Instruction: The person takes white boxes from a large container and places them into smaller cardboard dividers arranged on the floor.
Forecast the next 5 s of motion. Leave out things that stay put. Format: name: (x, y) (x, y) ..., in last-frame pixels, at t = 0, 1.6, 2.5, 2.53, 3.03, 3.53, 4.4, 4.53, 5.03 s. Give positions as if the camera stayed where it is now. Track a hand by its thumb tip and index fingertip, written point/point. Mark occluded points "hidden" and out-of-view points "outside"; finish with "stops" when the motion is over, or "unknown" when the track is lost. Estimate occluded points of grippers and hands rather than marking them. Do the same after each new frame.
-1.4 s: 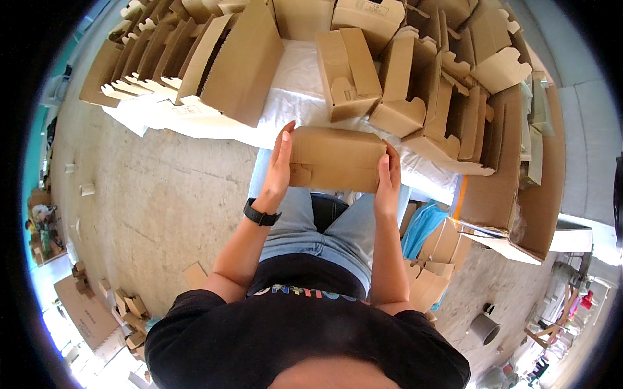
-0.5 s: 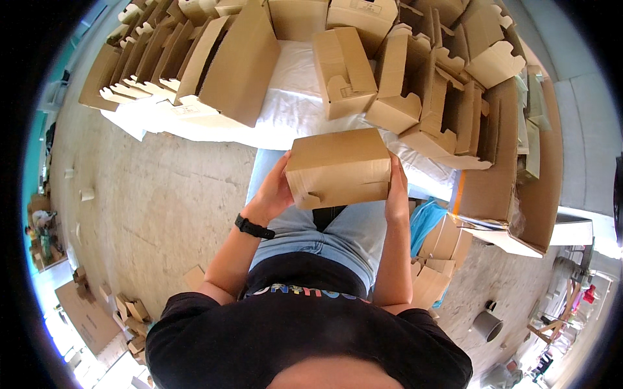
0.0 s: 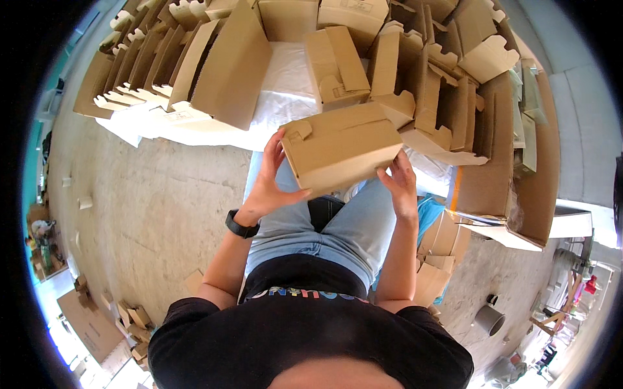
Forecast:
small brown cardboard box: (341, 148) (337, 150) (339, 151) (338, 152) (337, 152) (334, 152) (294, 159) (286, 155) (265, 83)
left hand: (310, 190)/(283, 127) (314, 181)/(284, 123) (312, 180)/(295, 125) (312, 180)/(296, 125) (310, 181)/(296, 125) (306, 179)/(292, 124) (267, 211)/(229, 154) (245, 215)/(221, 154) (283, 128)/(214, 117)
right hand: (380, 170)/(387, 144) (378, 144)/(383, 138) (364, 147)/(384, 138) (364, 147)/(384, 138) (361, 146)/(381, 140) (386, 150)/(387, 141) (382, 152)/(377, 147) (379, 153)/(375, 150) (371, 154)/(370, 151)

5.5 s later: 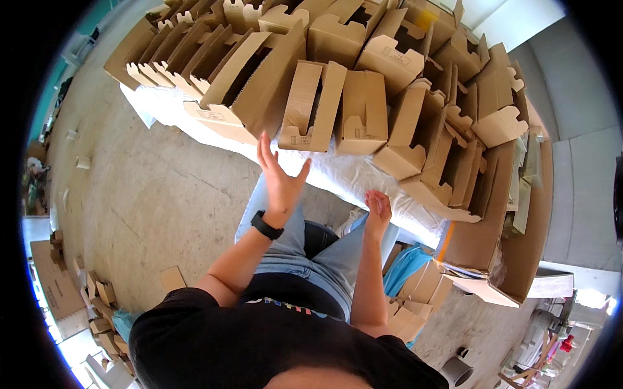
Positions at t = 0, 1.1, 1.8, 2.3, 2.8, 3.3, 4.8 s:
small brown cardboard box: (311, 107) (304, 112) (354, 190) (353, 191) (349, 182) (347, 183) (346, 161)
left hand: (308, 161)/(264, 131) (304, 151)/(282, 121) (314, 207)/(325, 160) (320, 209)/(326, 157) (318, 195)/(325, 146) (324, 186)/(315, 142) (306, 177)/(297, 135)
right hand: (371, 196)/(371, 192) (368, 199)/(369, 195) (396, 219)/(395, 198) (397, 216)/(404, 194) (389, 200)/(396, 187) (379, 198)/(396, 185) (401, 208)/(396, 193)

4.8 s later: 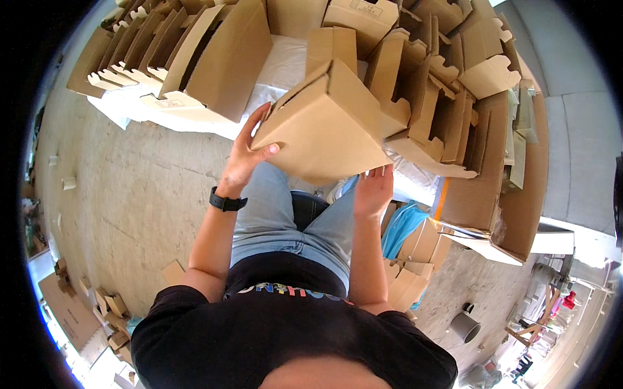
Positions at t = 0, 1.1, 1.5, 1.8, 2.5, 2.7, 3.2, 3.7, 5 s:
small brown cardboard box: (323, 124) (303, 142) (323, 149) (319, 150) (325, 141) (329, 141) stops
left hand: (280, 148)/(266, 105) (300, 174)/(320, 170) (299, 175)/(302, 156) (283, 177)/(249, 133) (287, 172)/(274, 138) (291, 173)/(281, 140) (293, 160)/(281, 129) (293, 143)/(280, 122) (291, 143)/(285, 124)
right hand: (389, 168)/(382, 152) (301, 207)/(374, 168) (345, 191)/(380, 140) (345, 193)/(375, 143) (343, 178)/(365, 142) (346, 180)/(368, 146) (372, 162)/(377, 143) (365, 165)/(377, 145) (364, 167)/(375, 148)

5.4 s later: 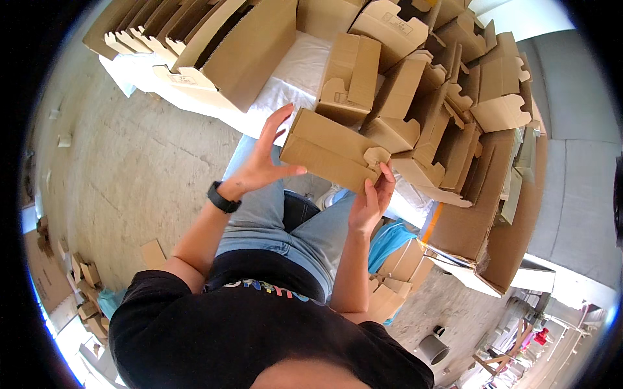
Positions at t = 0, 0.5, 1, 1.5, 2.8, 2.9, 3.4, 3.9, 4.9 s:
small brown cardboard box: (335, 151) (329, 158) (289, 74) (284, 55) (291, 64) stops
small brown cardboard box: (349, 77) (349, 77) (349, 77) (349, 77) (349, 77) (349, 77) (347, 75) (345, 77) (302, 34)
left hand: (302, 170)/(292, 109) (286, 170)/(303, 113) (241, 159)/(210, 94) (294, 113)/(233, 79) (264, 118)/(222, 89) (261, 117)/(220, 90) (259, 116)/(219, 87) (290, 145)/(274, 111) (280, 143)/(265, 109)
right hand: (369, 181)/(384, 163) (393, 189)/(390, 168) (371, 173)/(367, 160) (360, 171)/(359, 161) (316, 106)/(349, 86) (317, 104)/(350, 84) (308, 106)/(338, 88) (310, 106)/(340, 87) (262, 91)/(292, 52)

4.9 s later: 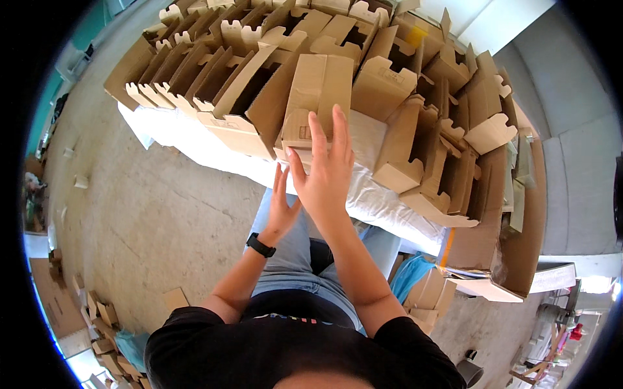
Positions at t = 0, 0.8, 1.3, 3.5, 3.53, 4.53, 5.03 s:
small brown cardboard box: (292, 154) (318, 141) (317, 138) (319, 129) stops
small brown cardboard box: (318, 100) (320, 86) stops
left hand: (304, 194)/(288, 164) (308, 174)/(278, 145) (298, 200)/(289, 171) (277, 162)/(245, 144) (278, 162)/(245, 143) (299, 202)/(297, 171) (300, 194)/(295, 165)
right hand: (292, 151)/(314, 117) (305, 152)/(336, 125) (307, 162)/(331, 137) (317, 161)/(324, 153) (317, 161)/(323, 153) (312, 162)/(314, 157) (307, 184)/(309, 175)

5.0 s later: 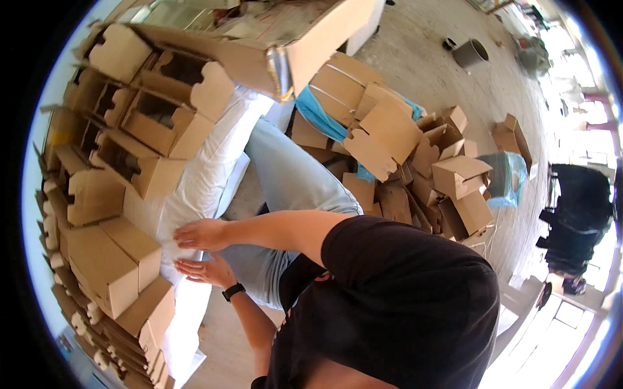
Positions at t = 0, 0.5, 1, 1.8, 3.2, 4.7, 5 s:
open collapsible cardboard box: (460, 177) (460, 177) (460, 177) (462, 174) (321, 184) (301, 192) (289, 193)
left hand: (207, 247)/(178, 258) (205, 247)/(175, 258) (203, 250)/(176, 257) (188, 214)/(179, 194) (287, 185)/(294, 187) (275, 197)/(271, 189) (266, 199)/(259, 190)
right hand: (194, 246)/(185, 245) (272, 211)/(271, 210) (264, 216)/(261, 214) (447, 186)/(469, 181) (361, 135)/(349, 139) (352, 164)/(370, 155) (382, 165)/(391, 180)

